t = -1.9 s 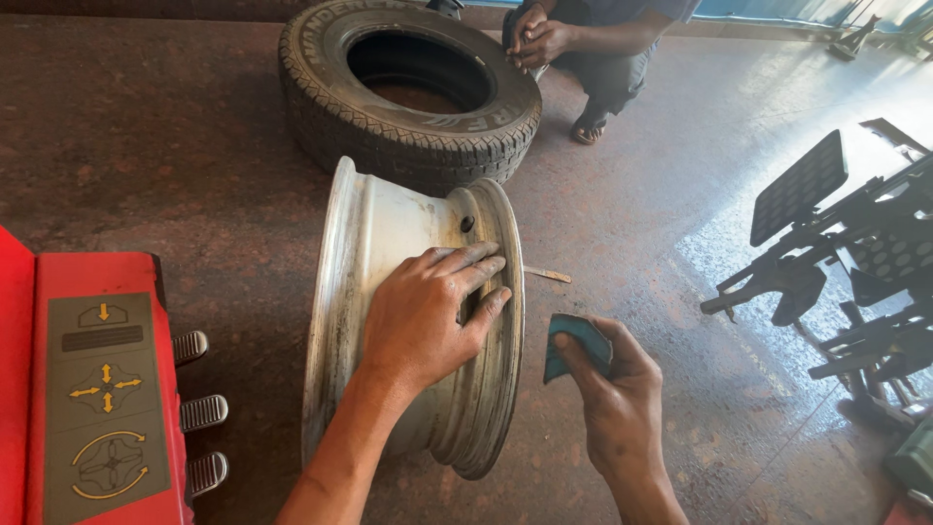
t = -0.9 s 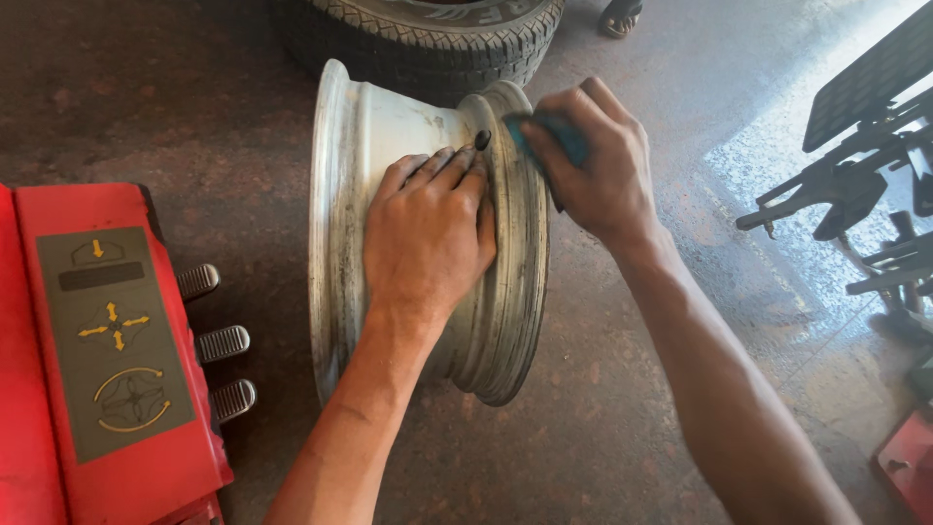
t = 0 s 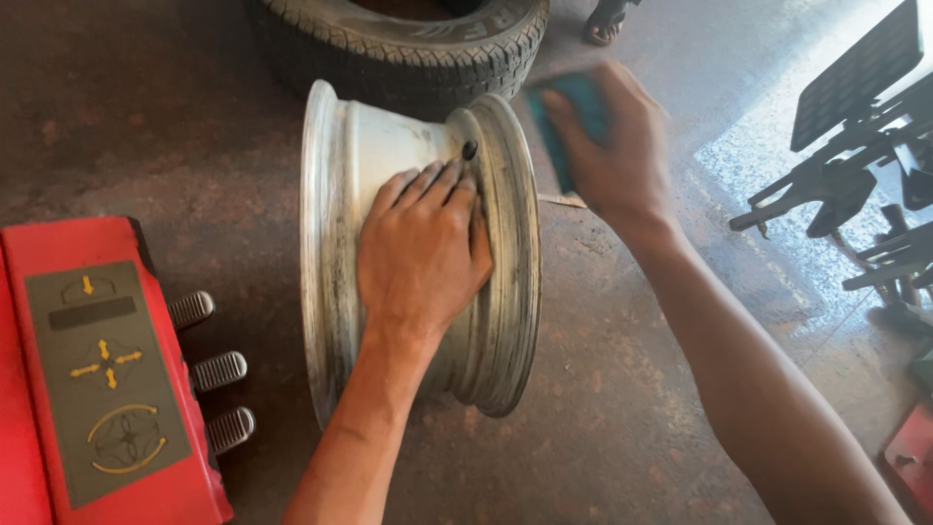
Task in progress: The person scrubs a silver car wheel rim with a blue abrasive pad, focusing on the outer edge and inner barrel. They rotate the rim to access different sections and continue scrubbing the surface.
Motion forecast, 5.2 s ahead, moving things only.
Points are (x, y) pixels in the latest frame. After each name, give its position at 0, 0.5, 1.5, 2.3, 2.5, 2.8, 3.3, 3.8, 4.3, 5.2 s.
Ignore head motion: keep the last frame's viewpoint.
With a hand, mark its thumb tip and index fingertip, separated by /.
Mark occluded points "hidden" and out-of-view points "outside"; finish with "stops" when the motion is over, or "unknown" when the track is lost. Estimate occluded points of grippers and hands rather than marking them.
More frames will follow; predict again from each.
silver car wheel rim: (420, 255) (416, 252) (417, 245) (432, 253) (430, 245) (433, 244) (435, 243) (427, 242) stops
blue abrasive pad: (571, 124) (647, 254) (625, 269) (748, 101) (577, 198) (543, 189) (505, 116) (507, 143) (534, 236) (513, 146)
left hand: (473, 204)/(466, 173) (546, 211)/(533, 151) (535, 206)/(500, 138) (513, 190)/(483, 126) (515, 180)/(478, 119) (493, 180)/(462, 123) (479, 173)/(457, 137) (454, 168)/(447, 128) (444, 166)/(446, 120) (471, 181)/(456, 129)
right hand: (548, 95)/(566, 92) (637, 244)/(636, 230) (623, 276)/(615, 267) (721, 72)/(716, 91) (557, 189)/(563, 182) (522, 173)/(538, 167) (489, 117)/(510, 113) (490, 140)/(510, 132) (507, 219)/(534, 202) (486, 139)/(515, 136)

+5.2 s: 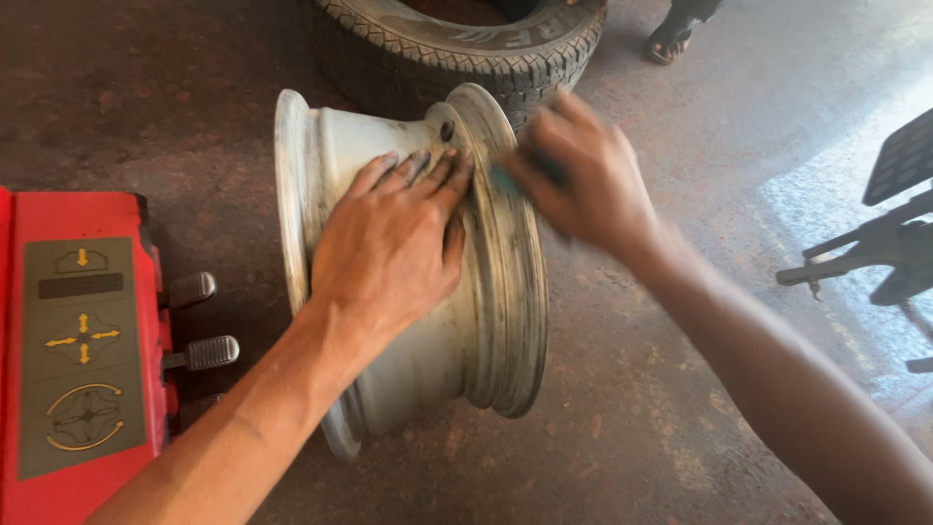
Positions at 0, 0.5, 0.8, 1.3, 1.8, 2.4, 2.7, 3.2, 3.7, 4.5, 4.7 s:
silver car wheel rim: (414, 265) (421, 263) (424, 260) (422, 258) (416, 266) (422, 263) (419, 271) (416, 262) (418, 321) (416, 293) (418, 296)
blue abrasive pad: (526, 174) (526, 143) (538, 201) (538, 185) (551, 296) (515, 160) (534, 243) (502, 84) (519, 205) (526, 189) (534, 207)
left hand: (470, 208)/(463, 151) (459, 208)/(461, 151) (460, 188)/(470, 141) (456, 190)/(459, 162) (459, 193)/(461, 152) (469, 203)/(471, 156) (463, 218)/(471, 172) (364, 322)/(280, 282) (312, 268)/(249, 210) (413, 203)/(371, 152) (431, 205)/(370, 148)
right hand: (498, 163)/(530, 163) (509, 144)/(544, 145) (507, 184)/(545, 184) (519, 175)/(544, 181) (516, 300)/(524, 299) (498, 160)/(521, 149) (516, 243)/(516, 242) (471, 87)/(489, 78) (502, 196)/(525, 191) (494, 183)/(526, 184) (496, 208)/(528, 208)

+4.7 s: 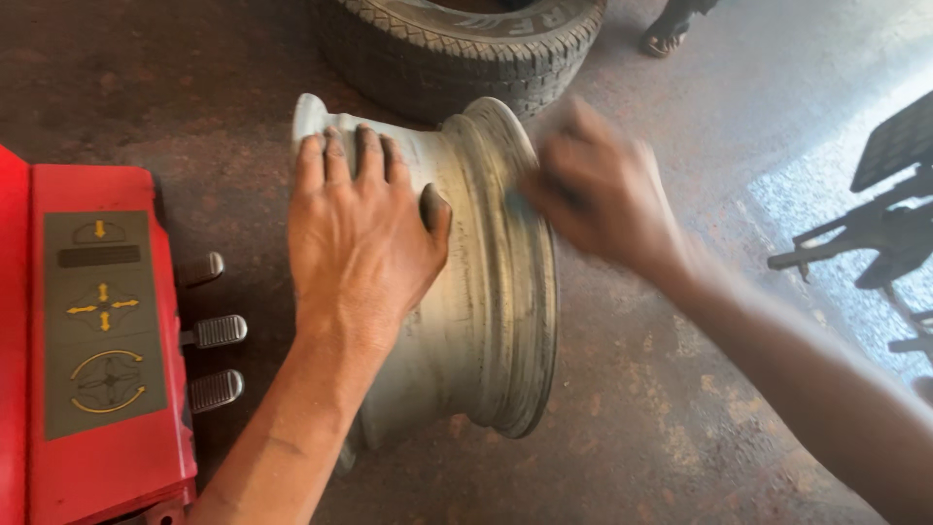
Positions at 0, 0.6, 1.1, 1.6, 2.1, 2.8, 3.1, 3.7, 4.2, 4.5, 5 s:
silver car wheel rim: (426, 277) (426, 270) (424, 261) (425, 267) (435, 263) (421, 251) (418, 261) (415, 257) (423, 252) stops
blue abrasive pad: (542, 190) (539, 229) (530, 258) (513, 151) (502, 113) (512, 214) (495, 98) (527, 295) (547, 192) (536, 242) (530, 189)
left hand: (439, 186)/(378, 126) (446, 187)/(389, 122) (447, 191)/(395, 128) (451, 193)/(400, 137) (449, 193)/(401, 139) (439, 173)/(396, 123) (442, 182)/(392, 131) (437, 151)/(387, 149) (448, 143)/(399, 140) stops
right hand: (505, 190)/(536, 191) (524, 239)/(556, 240) (507, 255)/(528, 241) (508, 135)/(535, 131) (493, 115)/(513, 103) (497, 202)/(523, 197) (468, 113)/(491, 105) (504, 283)/(523, 277) (517, 184)/(546, 189) (522, 244)/(531, 234) (526, 185)/(548, 166)

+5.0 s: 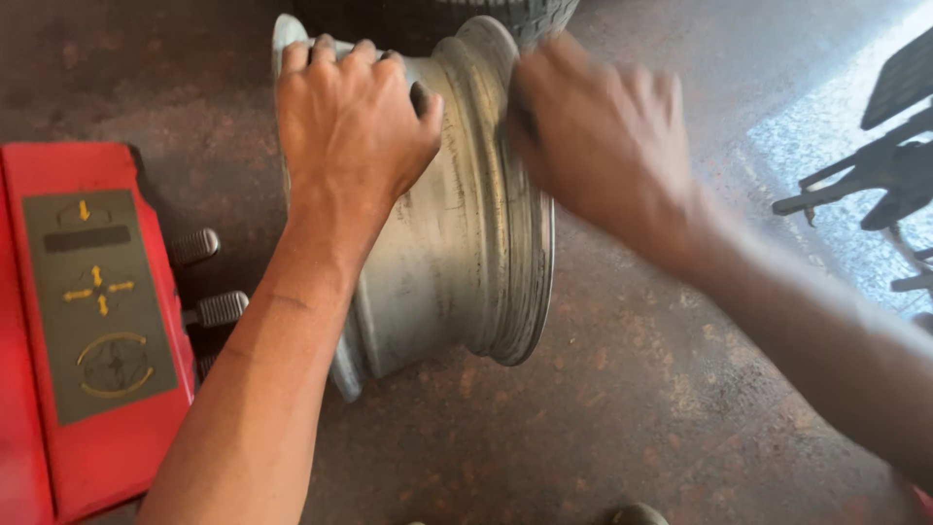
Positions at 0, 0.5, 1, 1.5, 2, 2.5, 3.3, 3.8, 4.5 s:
silver car wheel rim: (415, 201) (395, 219) (415, 200) (413, 196) (403, 194) (407, 195) (399, 192) (415, 193) (415, 202)
blue abrasive pad: (520, 124) (517, 234) (526, 180) (497, 94) (540, 244) (548, 250) (548, 242) (535, 152) (526, 135)
left hand: (431, 89)/(381, 85) (406, 112)/(348, 83) (428, 106)/(374, 67) (424, 89)/(377, 81) (419, 83)/(367, 102) (428, 91)/(378, 103) (418, 85)/(372, 102) (439, 87)/(399, 81) (433, 95)/(394, 109)
right hand: (516, 119)/(538, 98) (500, 205)/(532, 190) (516, 163)/(543, 146) (525, 84)/(524, 70) (537, 223)/(552, 217) (518, 235)/(553, 228) (515, 223)/(549, 220) (508, 131)/(542, 126) (500, 123)/(542, 116)

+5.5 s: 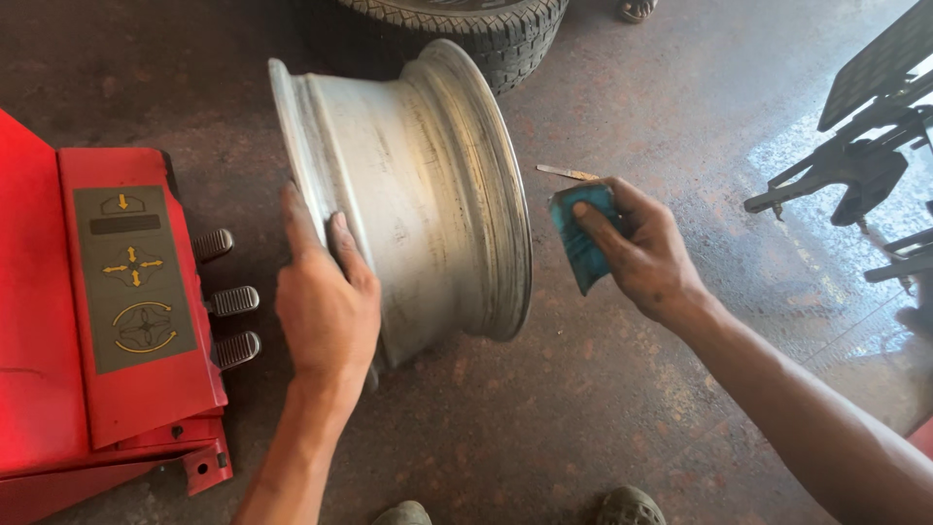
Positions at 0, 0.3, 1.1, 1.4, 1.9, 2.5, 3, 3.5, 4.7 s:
silver car wheel rim: (405, 207) (421, 241) (408, 217) (416, 219) (418, 218) (415, 216) (415, 212) stops
blue abrasive pad: (586, 230) (604, 210) (572, 225) (579, 235) (502, 141) (524, 202) (529, 214) (517, 173) (537, 185)
left hand: (343, 224)/(288, 185) (362, 203)/(295, 146) (442, 132)/(416, 96) (447, 125)/(423, 97) (449, 125)/(427, 99) (450, 134)/(429, 103) (449, 138)/(429, 107) (449, 132)/(428, 103) (442, 129)/(422, 102)
right hand: (581, 214)/(569, 210) (598, 185)/(584, 184) (563, 207)/(557, 202) (568, 215)/(562, 210) (491, 128)/(511, 133) (499, 179)/(521, 178) (507, 187)/(521, 188) (494, 157)/(512, 158) (503, 167)/(528, 164)

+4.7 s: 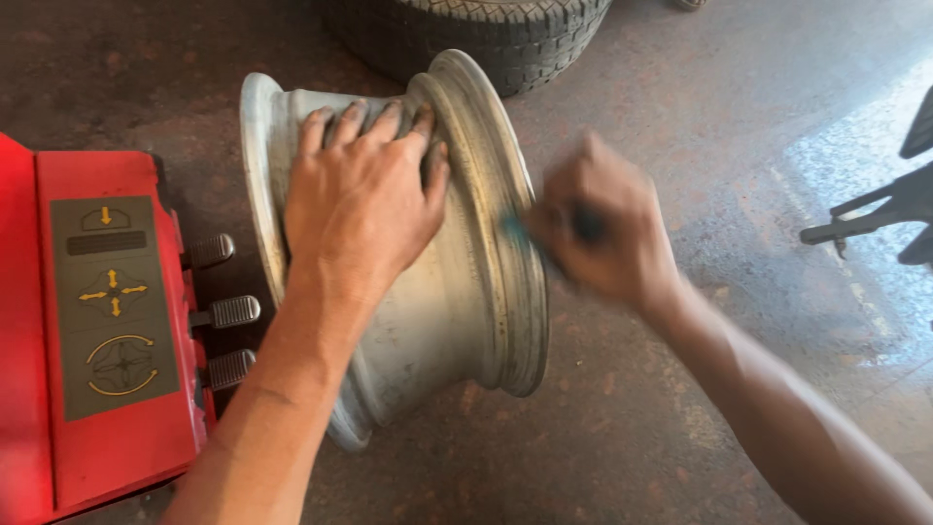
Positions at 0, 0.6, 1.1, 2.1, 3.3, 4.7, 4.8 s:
silver car wheel rim: (397, 242) (400, 236) (407, 238) (400, 252) (396, 203) (391, 200) (399, 208)
blue abrasive pad: (551, 227) (516, 127) (527, 141) (508, 125) (525, 214) (507, 227) (496, 103)
left hand: (440, 148)/(418, 109) (448, 160)/(426, 115) (448, 149)/(427, 109) (350, 242)/(307, 187) (434, 146)/(407, 98) (432, 159)/(410, 112) (438, 167)/(415, 125)
right hand: (512, 203)/(543, 200) (497, 117)/(513, 113) (496, 135)/(527, 133) (495, 118)/(512, 101) (497, 191)/(519, 186) (491, 205)/(502, 198) (470, 86)/(494, 75)

